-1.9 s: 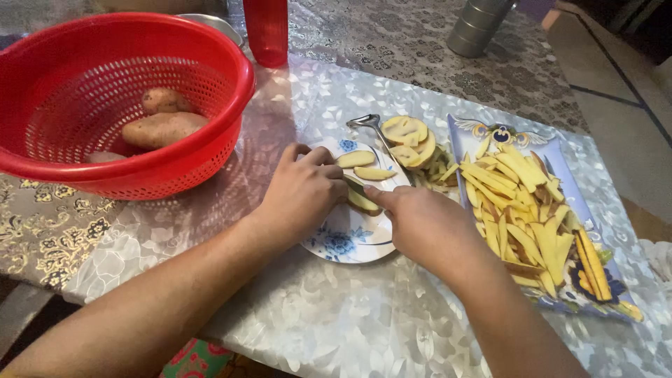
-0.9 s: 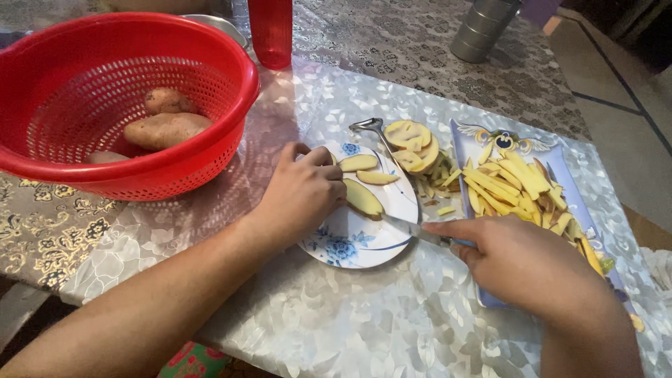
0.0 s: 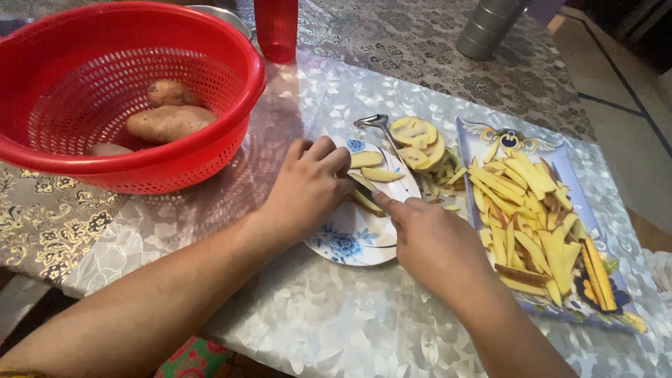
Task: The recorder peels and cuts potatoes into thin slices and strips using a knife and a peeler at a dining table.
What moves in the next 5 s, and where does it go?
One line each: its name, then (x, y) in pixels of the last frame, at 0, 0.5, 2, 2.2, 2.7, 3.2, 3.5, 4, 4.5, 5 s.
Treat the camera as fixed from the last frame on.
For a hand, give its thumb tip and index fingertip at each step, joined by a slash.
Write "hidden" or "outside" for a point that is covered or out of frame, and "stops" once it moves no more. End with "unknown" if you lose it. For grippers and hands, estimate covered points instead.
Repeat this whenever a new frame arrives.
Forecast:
knife with light blue handle: (373, 190) (364, 188) (381, 208) (381, 208) (402, 163) (403, 171) (399, 176) (375, 171) (363, 165) (357, 159)
partly sliced potato: (346, 178) (349, 185) (323, 169) (329, 171) (348, 173) (365, 194) (364, 198) (360, 192) stops
medium oval potato slice: (366, 197) (367, 202) (356, 184) stops
left hand: (346, 197)/(345, 194) (344, 196)/(344, 195) (331, 196)/(324, 146) (330, 196)/(335, 148) (355, 194)/(367, 165) (369, 208)/(388, 182) (370, 203)/(385, 189) (365, 193)/(381, 176) (368, 189)/(381, 165) (331, 141)/(386, 162)
right hand: (402, 223)/(374, 194) (399, 220)/(369, 193) (403, 228)/(376, 201) (404, 229)/(376, 200) (410, 194)/(405, 171) (353, 228)/(398, 186) (348, 227)/(399, 194) (346, 226)/(390, 206) (341, 228)/(384, 211) (334, 221)/(360, 196)

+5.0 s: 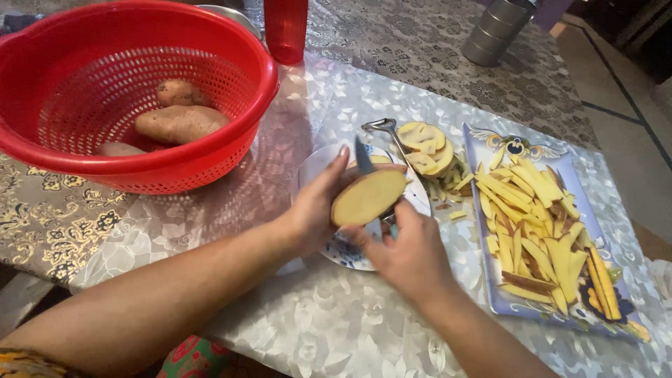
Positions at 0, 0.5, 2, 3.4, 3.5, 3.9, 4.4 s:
knife with light blue handle: (368, 166) (356, 170) (379, 220) (390, 189) (388, 189) (381, 199) (381, 196)
partly sliced potato: (369, 195) (366, 193) (347, 174) (329, 198) (331, 186) hidden hidden
left hand: (341, 146)/(396, 169) (348, 165)/(390, 162) (348, 147)/(348, 138) (342, 177)/(353, 160) (341, 186)/(355, 164) (332, 204)/(347, 176) (331, 241)/(364, 191)
right hand: (343, 229)/(369, 203) (335, 233)/(367, 217) (350, 235)/(370, 238) (375, 213)/(379, 198) (375, 217)/(377, 210) (379, 224)/(380, 216) (386, 223)/(380, 205)

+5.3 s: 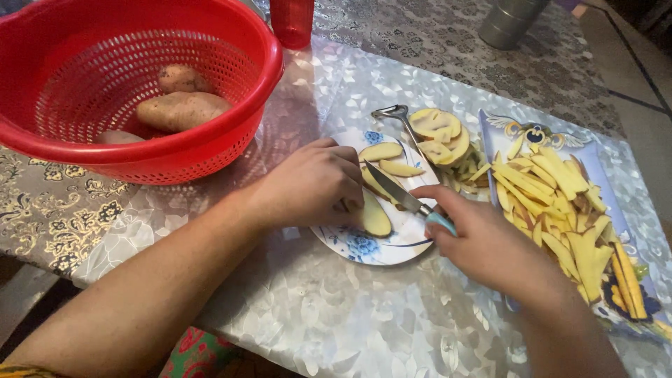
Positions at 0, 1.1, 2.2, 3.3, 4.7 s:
knife with light blue handle: (405, 198) (375, 205) (391, 207) (372, 210) (365, 207)
left hand: (353, 229)/(351, 212) (339, 216)/(344, 214) (336, 211)/(336, 205) (331, 208)/(329, 194) (331, 206)/(324, 191)
right hand: (419, 227)/(411, 191) (416, 252)/(386, 205) (437, 250)/(408, 211) (424, 243)/(380, 212) (406, 242)/(373, 211)

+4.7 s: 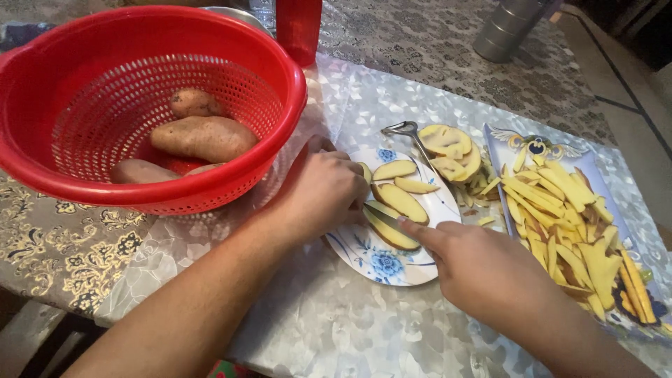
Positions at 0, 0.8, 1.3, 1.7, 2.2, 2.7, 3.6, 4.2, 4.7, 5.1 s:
knife with light blue handle: (394, 222) (404, 229) (431, 254) (475, 251) (397, 229) (389, 227) (422, 255) (420, 261) (422, 252) (447, 173)
partly sliced potato: (363, 173) hidden hidden hidden hidden hidden hidden (354, 181) (357, 175) (372, 158)
large oval potato slice: (392, 226) (402, 234) (403, 232) (404, 232) (397, 230) (397, 229) (403, 229) (401, 222) stops
left hand: (356, 221)/(350, 207) (372, 239)/(376, 232) (370, 234)/(371, 228) (375, 231)/(373, 218) (364, 226)/(360, 205) (367, 227)/(367, 208) (370, 235)/(371, 231) (359, 183)/(350, 160) (366, 171)/(347, 164) (362, 157)/(364, 155)
right hand: (439, 254)/(401, 225) (457, 261)/(409, 229) (508, 290)/(445, 256) (525, 281)/(484, 254) (439, 265)/(407, 230) (448, 268)/(397, 230) (489, 282)/(427, 253) (488, 297)/(425, 263) (466, 288)/(427, 254) (454, 199)/(442, 185)

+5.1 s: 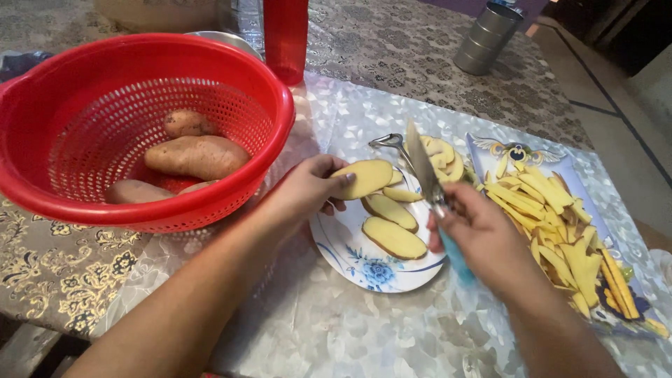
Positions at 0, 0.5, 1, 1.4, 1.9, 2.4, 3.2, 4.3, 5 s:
knife with light blue handle: (433, 191) (439, 198) (491, 194) (616, 264) hidden hidden (596, 309) (618, 252) (603, 268)
white plate with blue flowers: (378, 227) (381, 222) (433, 244) (518, 265) (534, 284) (513, 318) (539, 267) (545, 287) (561, 310)
partly sliced potato: (361, 178) (338, 193) (366, 220) (438, 233) (463, 247) (446, 260) (466, 248) (478, 262) (492, 282)
large oval potato slice: (394, 238) (394, 238) (439, 254) (507, 264) (520, 284) (505, 324) (530, 263) (599, 232) (599, 236)
medium oval potato slice: (391, 211) (391, 211) (436, 220) (504, 235) (514, 255) (502, 290) (509, 237) (514, 227) (571, 223)
small potato slice: (395, 176) (395, 176) (431, 184) (509, 205) (525, 225) (518, 256) (518, 211) (527, 227) hidden
narrow potato wedge: (402, 194) (402, 194) (438, 197) (497, 209) (511, 232) (511, 270) (514, 214) (518, 208) hidden
left hand: (352, 178)/(353, 176) (339, 192)/(310, 162) (382, 213)/(380, 201) (465, 225)/(448, 213) (482, 243)/(475, 228) (460, 255)/(461, 252) (483, 244)/(476, 212) (492, 260)/(487, 229) (508, 281)/(503, 240)
right hand: (441, 216)/(429, 202) (432, 221)/(450, 204) (481, 220)/(495, 199) (650, 316)/(622, 268) (605, 231)/(590, 216) (568, 233)/(543, 219) (659, 350)/(599, 307) (638, 287)/(621, 250) (632, 319)/(602, 277)

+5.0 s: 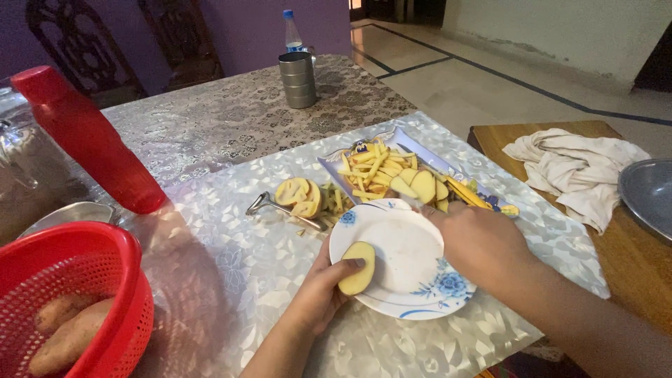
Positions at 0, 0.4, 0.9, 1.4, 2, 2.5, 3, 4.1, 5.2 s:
knife with light blue handle: (418, 205) (425, 187) (294, 220) (283, 227) (282, 228) (281, 209) (287, 198) (285, 201) (266, 204)
white plate with blue flowers: (402, 258) (363, 288) (286, 285) (280, 278) stops
partly sliced potato: (356, 268) (306, 266) (247, 267) (250, 261) (261, 267) (255, 239) (256, 231) (262, 234) (263, 232)
left hand: (356, 263)/(352, 229) (307, 259)/(320, 241) (249, 262)/(244, 242) (257, 282)/(239, 246) (283, 295)/(271, 243) (229, 237)/(247, 225) (251, 251)/(258, 217) (255, 249)/(269, 223) (252, 247)/(264, 220)
right hand: (449, 229)/(425, 210) (450, 212)/(425, 187) (314, 234)/(300, 218) (298, 243)/(288, 223) (297, 244)/(294, 223) (292, 231)/(288, 218) (265, 258)/(295, 213) (272, 260)/(304, 219) (269, 257)/(301, 224)

